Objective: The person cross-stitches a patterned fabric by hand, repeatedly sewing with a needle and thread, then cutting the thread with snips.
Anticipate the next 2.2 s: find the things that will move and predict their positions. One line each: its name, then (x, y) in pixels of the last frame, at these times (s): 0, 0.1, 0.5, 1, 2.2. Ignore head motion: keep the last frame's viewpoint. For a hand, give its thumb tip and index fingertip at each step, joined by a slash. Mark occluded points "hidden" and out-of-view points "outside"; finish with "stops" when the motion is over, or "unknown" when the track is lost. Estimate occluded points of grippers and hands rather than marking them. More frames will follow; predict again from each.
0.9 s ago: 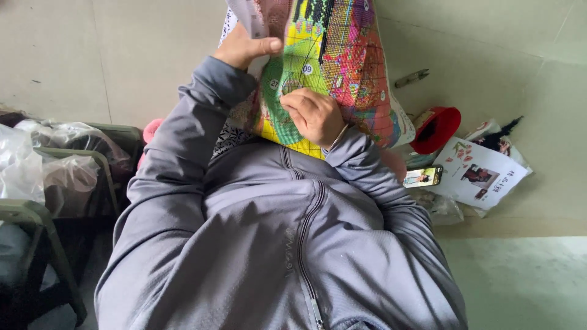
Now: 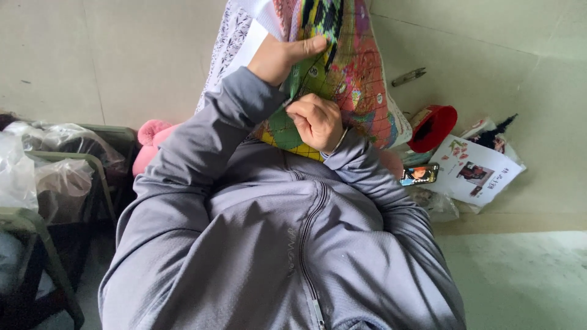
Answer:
colorful patterned cross-stitch fabric: (317, 73) (317, 73) (316, 77) (313, 83) (309, 82)
needle with dark thread: (287, 105) (289, 108) (329, 130) (375, 70) (347, 69)
left hand: (325, 43)/(326, 15) (326, 54)/(328, 27) (325, 57)/(327, 44) (329, 67)/(327, 41) (331, 71)/(331, 53)
right hand: (295, 110)/(291, 108) (300, 113)/(292, 111) (362, 126)/(369, 130) (390, 66)/(387, 62) (359, 70)/(356, 66)

